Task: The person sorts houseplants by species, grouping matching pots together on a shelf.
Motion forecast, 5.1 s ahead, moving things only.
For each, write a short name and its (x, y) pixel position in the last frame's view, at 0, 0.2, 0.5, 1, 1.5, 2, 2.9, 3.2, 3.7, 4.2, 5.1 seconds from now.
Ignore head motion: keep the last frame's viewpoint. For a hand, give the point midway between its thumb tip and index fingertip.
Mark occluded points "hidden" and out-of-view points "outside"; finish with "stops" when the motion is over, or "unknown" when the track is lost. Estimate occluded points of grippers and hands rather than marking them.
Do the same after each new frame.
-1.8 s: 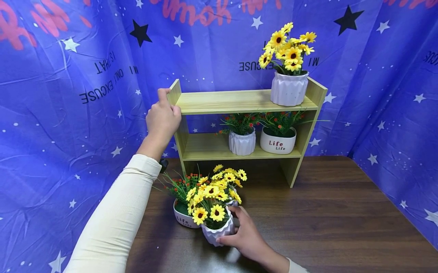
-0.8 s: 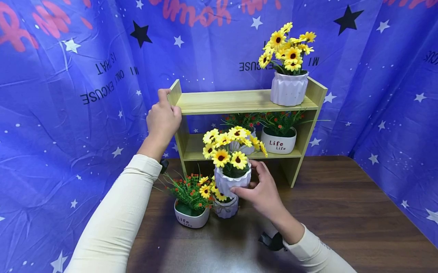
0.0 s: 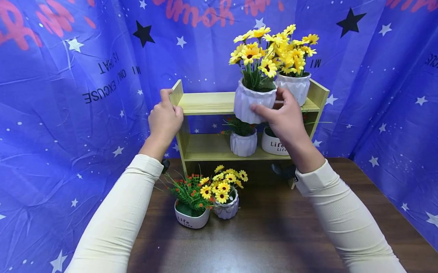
yellow daisies in white ribbed pot: (255, 83) (253, 81) (250, 80) (247, 77) stops
right hand: (259, 98) (258, 95) (258, 92) (253, 90) (252, 87) (255, 86) (245, 181) (241, 193) (230, 203) (227, 203) (226, 203)

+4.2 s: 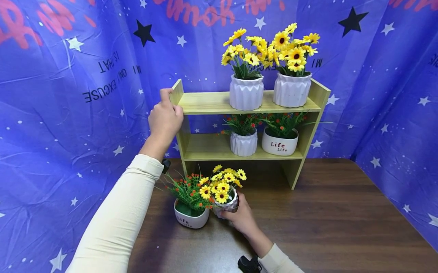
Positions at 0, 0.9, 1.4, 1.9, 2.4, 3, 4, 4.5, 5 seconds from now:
yellow daisies in twine-tied white pot: (224, 193) (224, 192) (222, 190) (225, 189) (229, 179) (229, 151) (203, 106) (183, 127) (184, 129)
right hand: (227, 204) (225, 204) (225, 201) (228, 198) (234, 188) (234, 160) (211, 113) (190, 129) (186, 137)

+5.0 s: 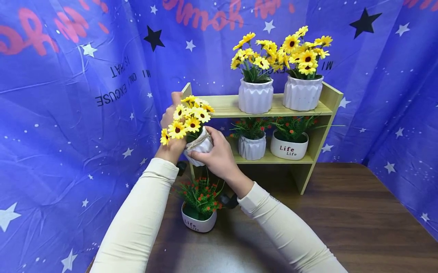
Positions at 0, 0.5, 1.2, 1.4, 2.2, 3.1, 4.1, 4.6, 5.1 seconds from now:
yellow daisies in twine-tied white pot: (194, 133) (202, 128) (214, 97) (212, 94) (212, 88) (211, 82) stops
right hand: (195, 140) (205, 135) (216, 109) (215, 105) (215, 96) (214, 90) (238, 186) (218, 211) (205, 213)

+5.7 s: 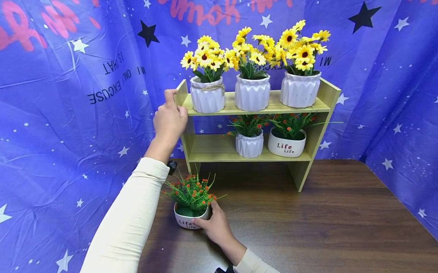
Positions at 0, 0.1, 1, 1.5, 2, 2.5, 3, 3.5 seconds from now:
orange-flowered grass in Life pot: (192, 203) (193, 204) (207, 192) (219, 172) (219, 154) (215, 148) (214, 144) (212, 140)
right hand: (199, 211) (199, 211) (214, 198) (226, 183) (228, 163) (226, 155) (224, 148) (222, 142)

